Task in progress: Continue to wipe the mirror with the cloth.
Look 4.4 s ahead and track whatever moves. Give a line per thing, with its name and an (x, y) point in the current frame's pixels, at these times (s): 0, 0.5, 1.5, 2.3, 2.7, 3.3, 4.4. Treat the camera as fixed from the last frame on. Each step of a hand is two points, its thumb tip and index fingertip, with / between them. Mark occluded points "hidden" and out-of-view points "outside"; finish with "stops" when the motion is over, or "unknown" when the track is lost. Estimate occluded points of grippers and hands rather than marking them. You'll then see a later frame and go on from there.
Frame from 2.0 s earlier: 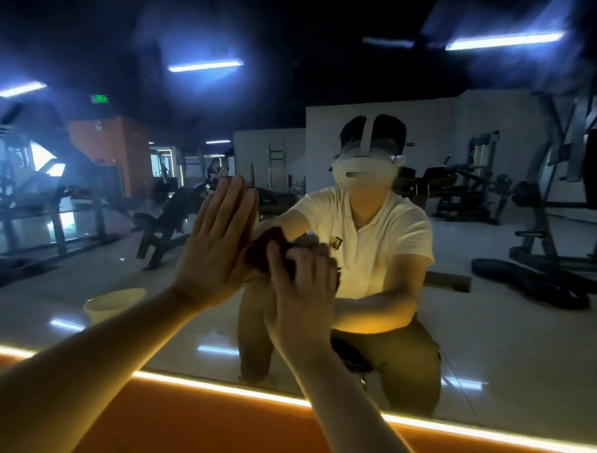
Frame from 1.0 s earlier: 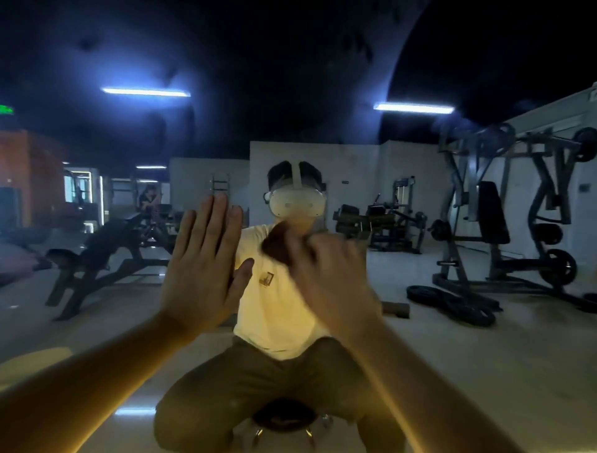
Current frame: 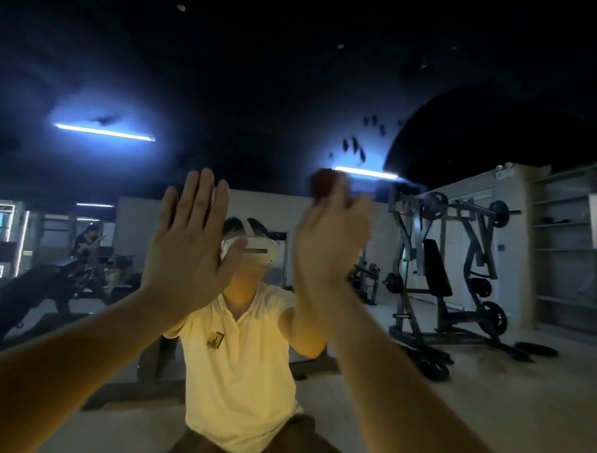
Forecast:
dark red cloth: (326, 186) (410, 156) (290, 107) (248, 88) (365, 74) (254, 83) (94, 323)
left hand: (242, 233)/(217, 181) (255, 191)/(226, 142) (265, 120)/(245, 82) (205, 96)/(194, 74) (211, 128)/(182, 87) (147, 144)/(126, 109) (37, 223)/(35, 181)
right hand: (324, 201)/(346, 175) (417, 166)/(432, 142) (284, 129)/(291, 95) (245, 110)/(257, 86) (360, 96)/(377, 57) (263, 100)/(255, 59) (107, 362)/(63, 334)

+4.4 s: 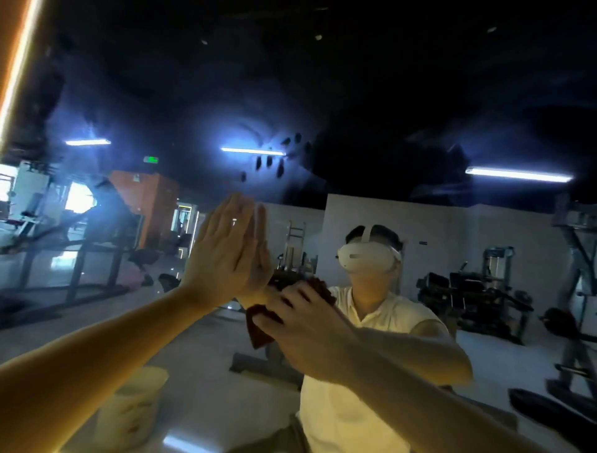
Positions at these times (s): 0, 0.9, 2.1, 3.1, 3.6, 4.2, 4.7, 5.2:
dark red cloth: (276, 313) (338, 325) (197, 302) (319, 117) (418, 115) (347, 91) (229, 93) (249, 67)
left hand: (251, 234)/(248, 204) (269, 353)/(230, 283) (185, 238)/(186, 204) (205, 179)/(205, 144) (236, 156)/(229, 120) (223, 145)/(215, 108) (190, 140)/(191, 106) (175, 159)/(165, 115)
right hand: (283, 346)/(259, 317) (345, 346)/(341, 307) (204, 334)/(199, 297) (313, 134)/(331, 118) (418, 129)/(439, 117) (349, 107)/(362, 90) (229, 112)/(239, 93) (253, 84)/(262, 66)

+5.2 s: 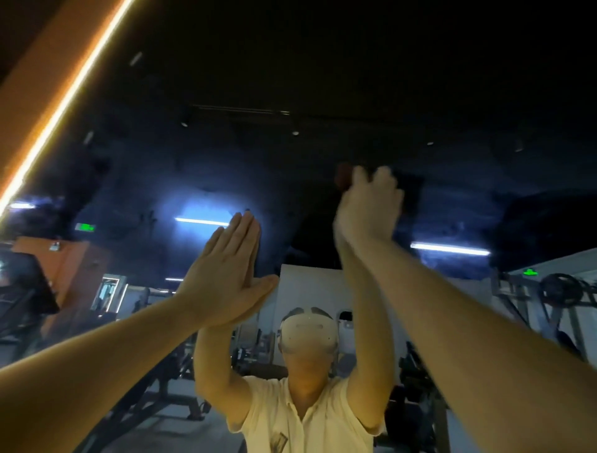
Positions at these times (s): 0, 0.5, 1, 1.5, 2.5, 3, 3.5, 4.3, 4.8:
dark red cloth: (348, 177) (317, 241) outside (275, 354) outside outside outside (202, 416) outside
left hand: (274, 272)/(254, 218) (253, 324)/(243, 250) (217, 411)/(220, 343) outside/(194, 378) outside/(167, 452) outside outside outside/(63, 405) (67, 382)/(70, 327)
right hand: (353, 193)/(360, 178) (324, 265)/(322, 232) outside (272, 406)/(286, 348) outside outside outside (209, 445)/(233, 398) outside/(95, 426)

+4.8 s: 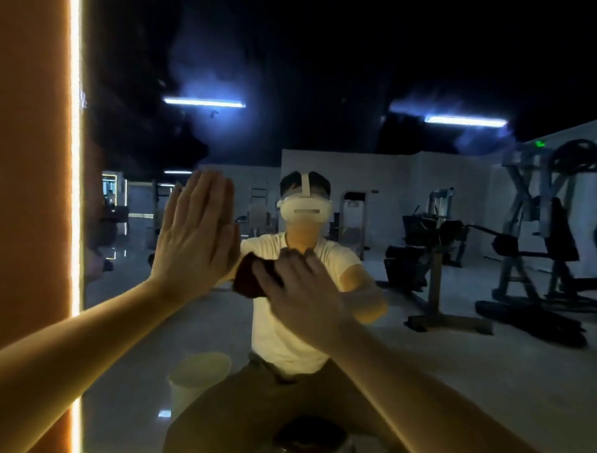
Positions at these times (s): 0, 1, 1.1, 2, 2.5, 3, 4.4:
dark red cloth: (254, 276) (358, 71) (265, 122) outside outside (198, 60) (237, 274)
left hand: (233, 222)/(218, 177) (245, 162)/(233, 123) (232, 138)/(230, 113) (239, 110)/(218, 64) (173, 80)/(175, 36) (130, 69)/(145, 6) (180, 302)/(185, 247)
right hand: (275, 285)/(265, 254) (357, 101)/(379, 67) (266, 153)/(276, 124) (389, 4)/outside (274, 9)/outside (212, 59)/(186, 38) (255, 281)/(243, 264)

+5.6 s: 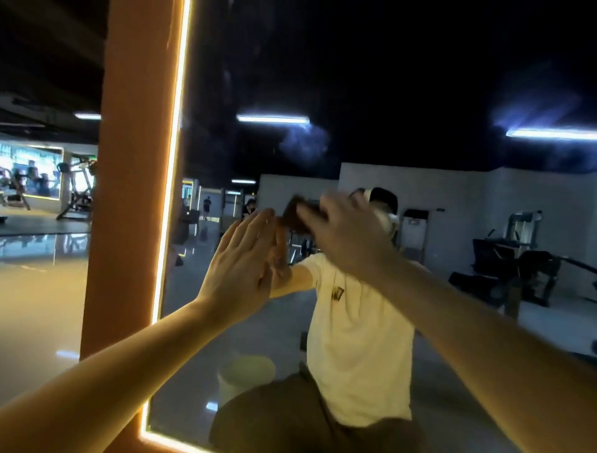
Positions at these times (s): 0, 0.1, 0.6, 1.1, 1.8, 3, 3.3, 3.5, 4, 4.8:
dark red cloth: (300, 215) (320, 126) (282, 164) (327, 38) (329, 7) outside outside outside outside outside
left hand: (271, 258)/(273, 219) (276, 232)/(279, 205) (268, 152)/(269, 151) (325, 37)/(330, 24) (320, 13)/outside outside outside outside outside outside
right hand: (317, 228)/(304, 198) (342, 137)/(336, 105) (303, 189)/(286, 150) (322, 57)/(331, 26) outside outside outside outside outside outside

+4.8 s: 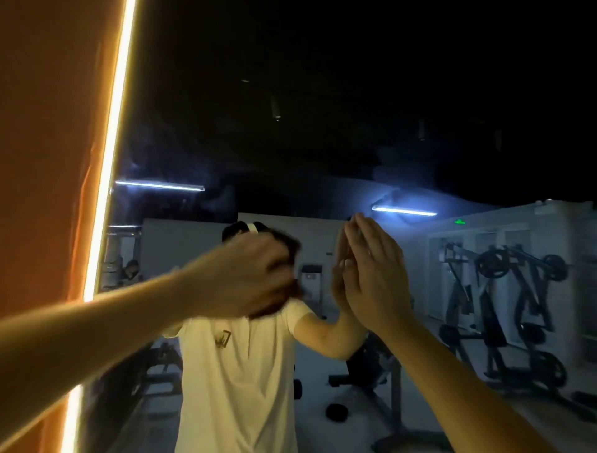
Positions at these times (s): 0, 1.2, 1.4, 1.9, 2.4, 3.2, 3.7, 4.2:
dark red cloth: (282, 269) (367, 222) (367, 179) (330, 191) (404, 234) (456, 261) (470, 270) (470, 263)
left hand: (286, 296)/(290, 271) (359, 239)/(372, 212) (374, 203)/(376, 157) (337, 221)/(337, 182) (410, 254)/(419, 230) (433, 293)/(461, 261) (455, 304)/(479, 280) (456, 288)/(478, 255)
right hand: (351, 257)/(352, 224) (423, 271)/(429, 238) (432, 272)/(432, 240) (423, 278)/(431, 247) (447, 285)/(440, 253) (479, 265)/(471, 239) (491, 267)/(483, 241) (494, 278)/(484, 252)

